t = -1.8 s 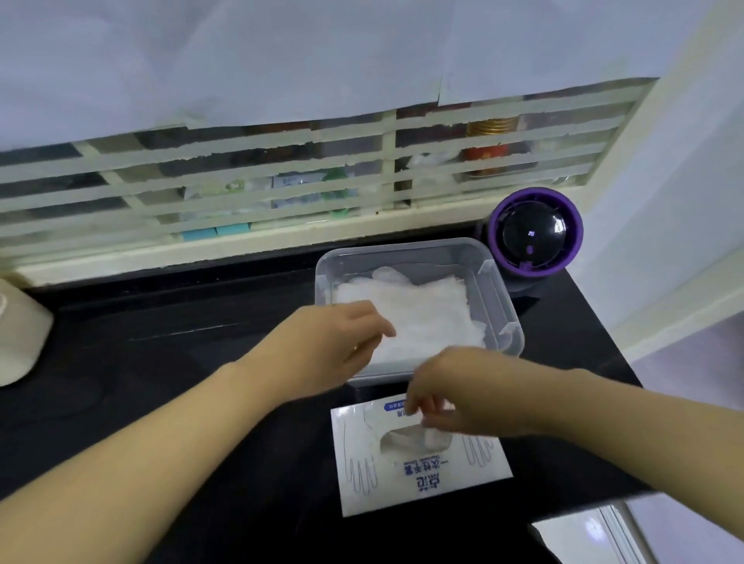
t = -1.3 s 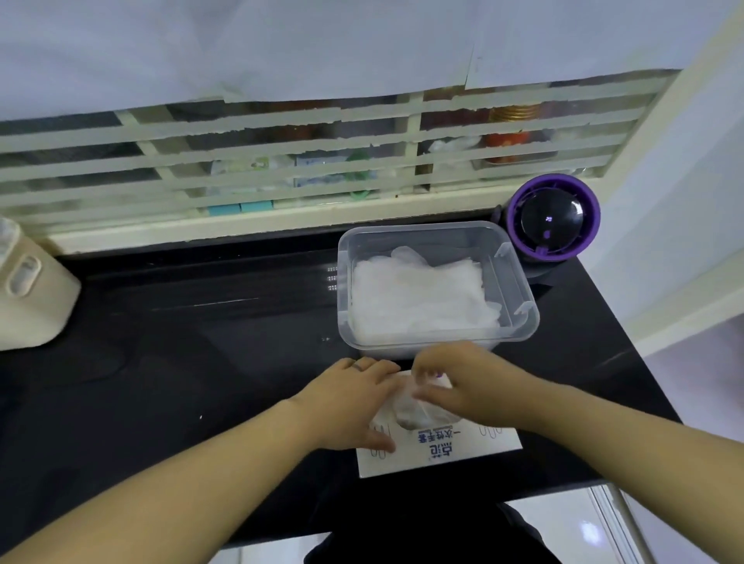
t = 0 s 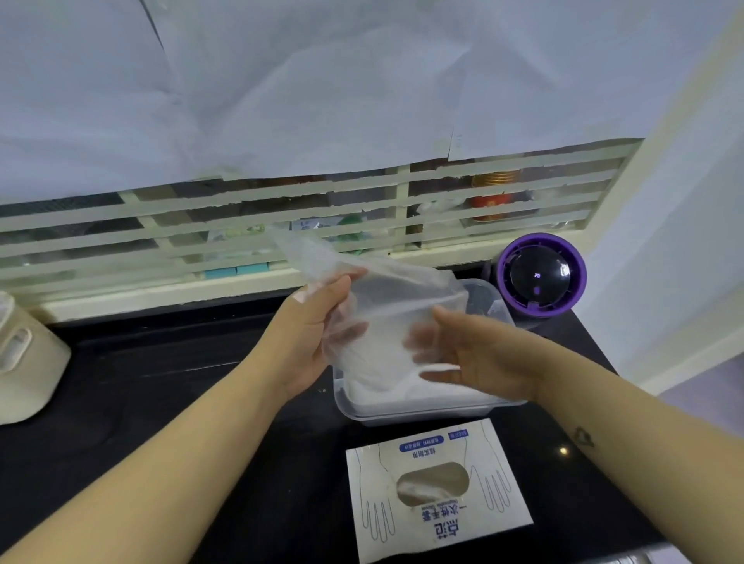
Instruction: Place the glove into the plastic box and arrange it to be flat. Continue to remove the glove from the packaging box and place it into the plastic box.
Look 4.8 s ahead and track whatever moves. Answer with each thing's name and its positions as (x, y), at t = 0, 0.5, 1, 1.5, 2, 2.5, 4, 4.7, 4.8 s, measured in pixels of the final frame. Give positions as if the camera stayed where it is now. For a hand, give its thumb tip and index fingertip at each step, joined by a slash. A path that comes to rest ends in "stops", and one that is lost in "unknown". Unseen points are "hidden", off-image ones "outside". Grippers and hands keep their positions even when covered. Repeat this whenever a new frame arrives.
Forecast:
translucent disposable plastic glove: (378, 305) (434, 321) (416, 324) (413, 336) (415, 338) (427, 345) (418, 363) hidden hidden
left hand: (349, 281)/(371, 274) (297, 295)/(304, 294) (339, 271)/(406, 311) (357, 301)/(380, 288) (287, 291)/(276, 274) (405, 369)/(408, 357) (394, 402)/(415, 335) (404, 499)/(423, 467) (398, 537)/(428, 464)
right hand: (425, 315)/(407, 341) (466, 266)/(445, 251) (389, 465)/(349, 385) (455, 304)/(476, 260) (451, 320)/(467, 261) (461, 325)/(455, 272) (426, 399)/(425, 334) (440, 489)/(425, 485) (433, 490)/(435, 485)

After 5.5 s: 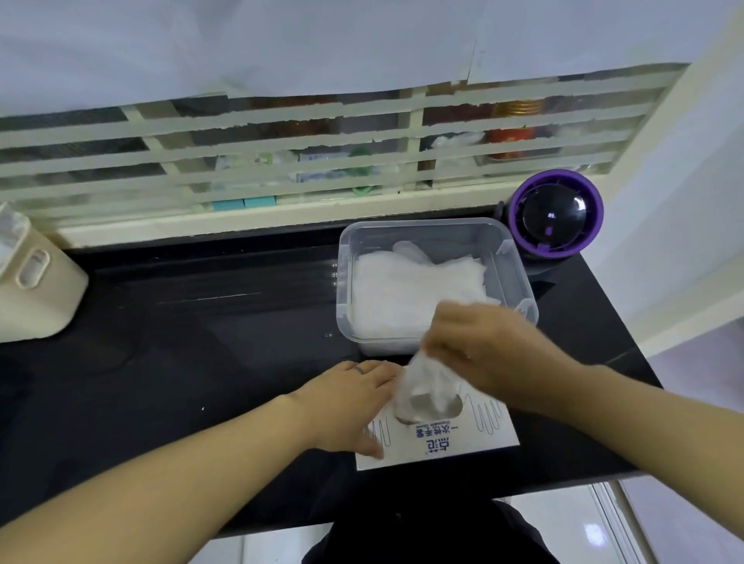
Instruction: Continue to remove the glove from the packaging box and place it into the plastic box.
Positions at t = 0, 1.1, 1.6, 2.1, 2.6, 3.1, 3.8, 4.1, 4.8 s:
translucent disposable plastic glove: (428, 384) (432, 300) (419, 264) (439, 260) (441, 238) (433, 298) (425, 276) (422, 285) (416, 303)
left hand: (390, 446)/(414, 373) (383, 222)/(411, 229) (341, 205)/(376, 215) (416, 282)/(425, 280) (414, 274)/(422, 252) (339, 272)/(344, 272) (405, 304)/(413, 279) (408, 288)/(413, 275) (394, 310)/(408, 270)
right hand: (429, 345)/(432, 353) (445, 299)/(443, 254) (451, 223)/(446, 250) (432, 230)/(438, 244) (458, 198)/(450, 228) (433, 254)/(445, 268) (424, 300)/(419, 263) (424, 311)/(419, 269) (412, 329)/(415, 270)

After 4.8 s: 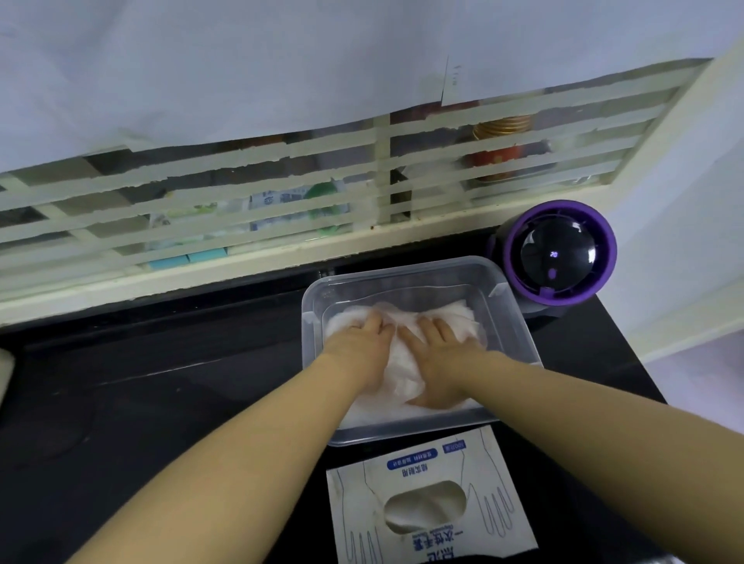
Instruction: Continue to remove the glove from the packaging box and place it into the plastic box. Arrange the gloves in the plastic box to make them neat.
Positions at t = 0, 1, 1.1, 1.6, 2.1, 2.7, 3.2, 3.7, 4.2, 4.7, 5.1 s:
translucent disposable plastic glove: hidden hidden (396, 484) (412, 480) (441, 405) (394, 333) (399, 333) (383, 379) (395, 346) (419, 339) (414, 348)
left hand: (378, 371)/(390, 317) outside/(416, 478) outside/(415, 479) outside/(405, 471) (382, 376)/(407, 342) (328, 298)/(319, 258) (227, 291)/(223, 258) (334, 286)/(349, 290) (232, 203)/(249, 187) (418, 379)/(423, 343) (423, 379)/(410, 326)
right hand: (399, 397)/(398, 319) (398, 501)/(423, 491) (398, 499)/(423, 493) (431, 406)/(436, 423) (421, 387)/(369, 382) (495, 304)/(445, 304) (455, 341)/(442, 365) (462, 339)/(456, 379) (457, 319)/(440, 333) (460, 314)/(463, 273) (423, 388)/(405, 319)

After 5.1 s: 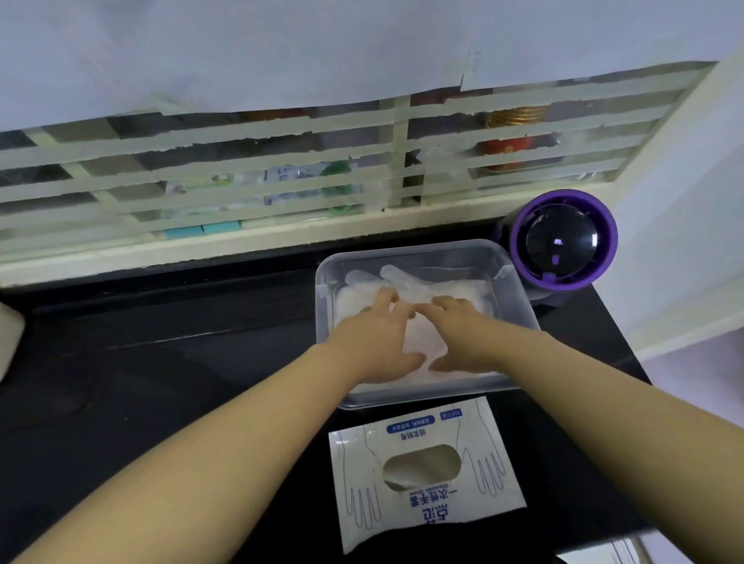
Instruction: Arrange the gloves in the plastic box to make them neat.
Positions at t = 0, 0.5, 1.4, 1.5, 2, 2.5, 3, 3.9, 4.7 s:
translucent disposable plastic glove: hidden hidden hidden (411, 466) (437, 461) (424, 378) (436, 362) (412, 332) (391, 278)
left hand: (427, 354)/(415, 305) (409, 369)/(377, 302) (372, 531)/(404, 446) (372, 531)/(403, 449) (369, 530)/(395, 441) (433, 434)/(437, 380) (423, 315)/(436, 307) (238, 266)/(255, 254) (398, 249)/(413, 253)
right hand: (426, 364)/(410, 298) (426, 374)/(416, 297) (410, 464)/(411, 456) (417, 462)/(407, 453) (437, 392)/(417, 403) (464, 388)/(465, 437) (457, 325)/(443, 351) (457, 272)/(450, 282) (422, 392)/(402, 311)

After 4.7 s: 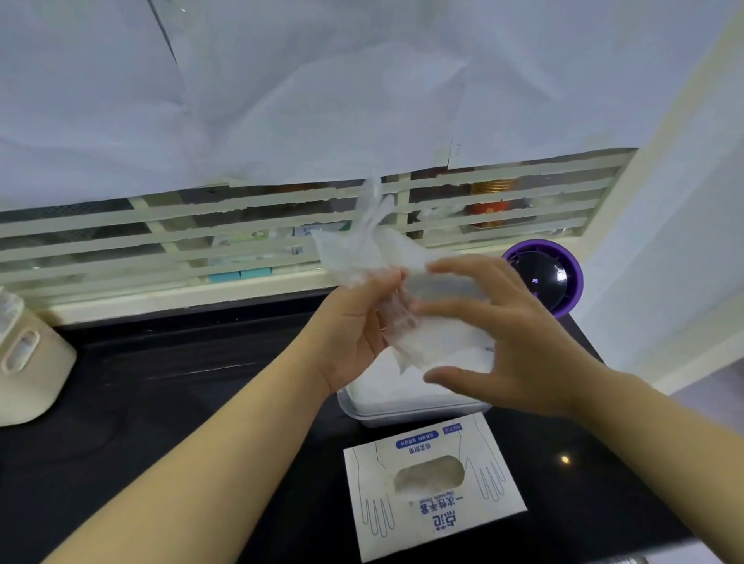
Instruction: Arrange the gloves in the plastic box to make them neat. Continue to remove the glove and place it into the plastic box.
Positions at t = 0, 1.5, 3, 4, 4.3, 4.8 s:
translucent disposable plastic glove: (401, 291) (429, 261) (403, 299) (429, 348) (416, 360) (422, 361)
left hand: (405, 271)/(416, 276) (337, 226)/(338, 235) (316, 324)/(324, 317) (431, 385)/(414, 335) (405, 394)/(403, 341) (413, 385)/(410, 339)
right hand: (426, 368)/(409, 312) (427, 272)/(396, 210) (454, 314)/(440, 270) (441, 324)/(430, 285) (429, 398)/(417, 337) (434, 368)/(424, 326)

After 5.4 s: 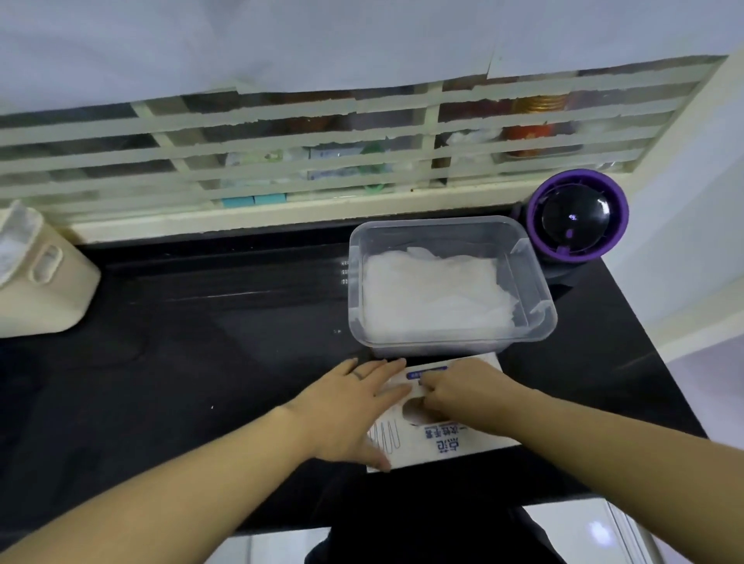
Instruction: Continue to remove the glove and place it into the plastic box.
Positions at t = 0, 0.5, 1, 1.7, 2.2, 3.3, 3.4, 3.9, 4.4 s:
translucent disposable plastic glove: hidden hidden (434, 405) (449, 306) (429, 247) (473, 231) (469, 231) (456, 245) (413, 273)
left hand: (397, 457)/(417, 373) (394, 465)/(419, 372) (394, 465)/(414, 373) (465, 260)/(467, 276) (392, 207)/(414, 210) (396, 342)/(405, 334) (391, 304)/(390, 297) (404, 191)/(424, 164) (335, 169)/(350, 199)
right hand: (426, 401)/(417, 393) (433, 423)/(419, 417) (435, 376)/(428, 377) (478, 320)/(449, 317) (462, 263)/(448, 266) (513, 192)/(465, 199) (508, 198)/(457, 205) (484, 210)/(436, 217) (472, 221)/(479, 233)

